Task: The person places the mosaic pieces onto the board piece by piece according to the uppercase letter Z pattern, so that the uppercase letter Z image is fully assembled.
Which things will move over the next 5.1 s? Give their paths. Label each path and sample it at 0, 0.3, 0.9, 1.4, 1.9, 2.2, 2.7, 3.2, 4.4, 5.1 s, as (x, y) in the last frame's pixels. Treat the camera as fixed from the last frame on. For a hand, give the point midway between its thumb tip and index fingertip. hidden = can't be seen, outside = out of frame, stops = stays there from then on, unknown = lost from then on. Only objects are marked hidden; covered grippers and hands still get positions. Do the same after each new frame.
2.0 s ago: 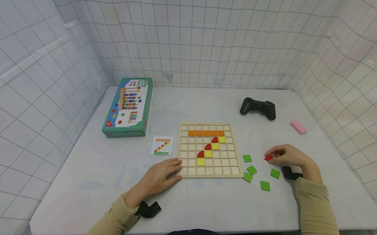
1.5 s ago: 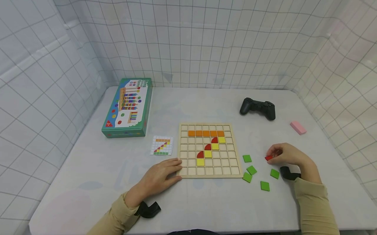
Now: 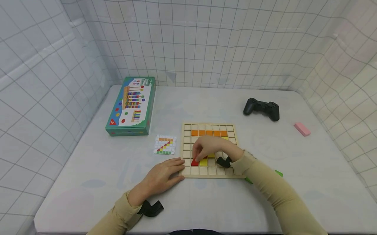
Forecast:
green square tile: (268, 187) (268, 187) (268, 187) (268, 187) (268, 187) (268, 187) (268, 187) (266, 182) (206, 165) (194, 170)
right hand: (190, 160) (192, 156) (238, 148) (258, 167) (259, 180) (260, 181) (260, 183) (259, 181) (203, 164) (189, 169)

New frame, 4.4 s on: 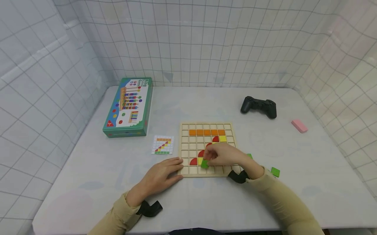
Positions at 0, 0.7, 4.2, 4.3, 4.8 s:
green square tile: (204, 164) (193, 169) stops
green square tile: hidden hidden (253, 168) (253, 168) (239, 162)
right hand: (201, 163) (187, 168) (244, 169) (245, 169) (234, 162)

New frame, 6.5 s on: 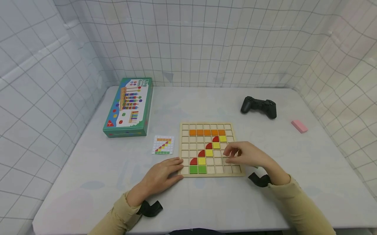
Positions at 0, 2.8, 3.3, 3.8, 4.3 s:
green square tile: hidden (247, 154) (248, 154) (237, 152) (214, 166)
right hand: (219, 159) (238, 153) (239, 154) (232, 152) (208, 163)

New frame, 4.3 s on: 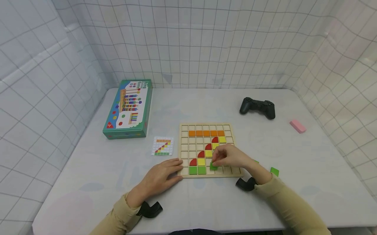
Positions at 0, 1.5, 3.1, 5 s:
right hand: (207, 163) (233, 154) (241, 156) (242, 158)

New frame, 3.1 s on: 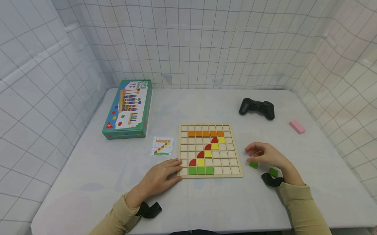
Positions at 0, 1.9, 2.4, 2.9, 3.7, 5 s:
green square tile: (254, 164) (250, 158) (230, 162) (220, 168) stops
right hand: (240, 156) (241, 159) (224, 161) (212, 166) (221, 162) (264, 161)

